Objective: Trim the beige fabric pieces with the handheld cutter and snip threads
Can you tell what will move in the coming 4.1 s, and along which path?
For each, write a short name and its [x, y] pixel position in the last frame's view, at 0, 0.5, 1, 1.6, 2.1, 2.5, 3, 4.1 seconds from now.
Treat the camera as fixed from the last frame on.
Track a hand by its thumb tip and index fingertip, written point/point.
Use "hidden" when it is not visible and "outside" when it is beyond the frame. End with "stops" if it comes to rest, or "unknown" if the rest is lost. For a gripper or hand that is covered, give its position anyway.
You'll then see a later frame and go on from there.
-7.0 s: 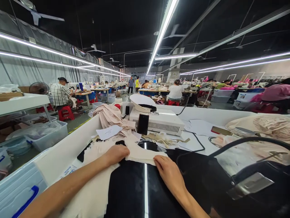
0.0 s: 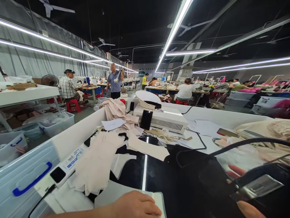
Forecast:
pale beige fabric piece with seam: [125, 194] [127, 198] [127, 203] [131, 214] [132, 212] [130, 213] stops
black handheld electric cutter: hidden hidden [220, 174] [216, 172] [215, 176] stops

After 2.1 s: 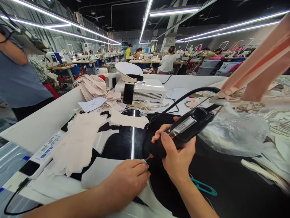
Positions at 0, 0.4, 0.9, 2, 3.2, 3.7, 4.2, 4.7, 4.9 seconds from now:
black handheld electric cutter: [184, 130] [183, 130] [183, 130] [183, 131] [180, 130] [177, 131] [180, 131] [200, 145] [201, 149]
left hand: [148, 178]/[150, 174] [148, 182]/[150, 174] [147, 182]/[148, 172] [146, 179]/[147, 171] [147, 178]/[147, 172] [147, 179]/[146, 172] [145, 179]/[147, 172] [127, 179]/[131, 179] [127, 182]/[131, 181]
right hand: [158, 129]/[172, 127] [157, 130]/[172, 121] [157, 131]/[172, 123] [158, 129]/[173, 121] [154, 129]/[167, 123] [151, 131]/[163, 127] [154, 130]/[168, 122] [166, 142]/[181, 132] [166, 146]/[181, 134]

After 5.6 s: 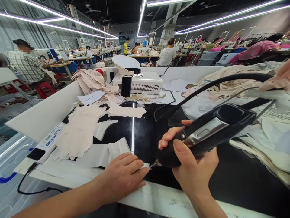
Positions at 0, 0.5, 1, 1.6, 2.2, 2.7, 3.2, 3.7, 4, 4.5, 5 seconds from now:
pale beige fabric piece with seam: [112, 154] [113, 154] [113, 153] [113, 153] [115, 154] [115, 154] [116, 154] [117, 154] [116, 154] [115, 154] [121, 152]
black handheld electric cutter: [205, 134] [204, 134] [198, 133] [205, 139] [208, 142] [196, 134] [182, 131] [192, 135] [191, 140] [196, 143] [204, 128]
left hand: [149, 180]/[147, 169] [148, 179]/[146, 169] [148, 178]/[146, 169] [146, 177]/[145, 169] [140, 177]/[140, 168] [140, 176]/[141, 168] [142, 176]/[143, 170] [141, 174]/[143, 170] [141, 174]/[142, 170] [141, 175]/[142, 169] [124, 161]/[128, 158]
right hand: [171, 135]/[182, 124] [170, 134]/[182, 123] [166, 132]/[178, 122] [169, 136]/[182, 127] [171, 139]/[185, 128] [167, 132]/[181, 121] [154, 129]/[168, 120] [161, 131]/[178, 121] [162, 136]/[175, 125] [166, 138]/[182, 126] [167, 130]/[183, 122]

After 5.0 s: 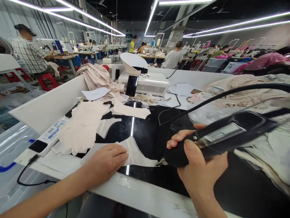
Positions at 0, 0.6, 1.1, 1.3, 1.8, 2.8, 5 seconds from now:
pale beige fabric piece with seam: [123, 151] [119, 166] [118, 165] [117, 165] [116, 165] [113, 168] [122, 161]
black handheld electric cutter: [220, 137] [197, 128] [187, 129] [185, 129] [179, 131] [172, 134] [192, 134]
left hand: [126, 161]/[130, 158] [129, 153]/[132, 154] [132, 166]/[140, 158] [130, 166]/[139, 158] [131, 165]/[140, 158] [130, 167]/[143, 157] [130, 149]/[132, 151]
right hand: [178, 134]/[194, 128] [169, 125]/[178, 126] [166, 126]/[175, 127] [164, 128]/[172, 130] [159, 130]/[168, 129] [151, 135]/[158, 134] [173, 126]/[182, 118]

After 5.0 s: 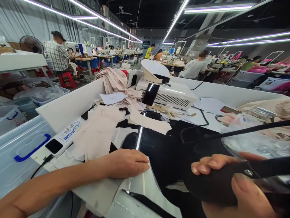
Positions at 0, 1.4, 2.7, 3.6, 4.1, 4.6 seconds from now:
pale beige fabric piece with seam: [134, 180] [134, 183] [130, 184] [129, 183] [135, 174] [128, 167]
black handheld electric cutter: [256, 182] [230, 148] [243, 158] [241, 167] outside [282, 204]
left hand: [144, 168]/[145, 170] [145, 170]/[146, 171] [145, 178]/[145, 179] [141, 178]/[145, 180] [151, 186]/[152, 185] [142, 183]/[148, 185]
right hand: [220, 161]/[232, 151] [183, 138]/[204, 134] [190, 145]/[208, 142] [189, 152]/[206, 148] [215, 174]/[235, 168] [216, 179]/[231, 171]

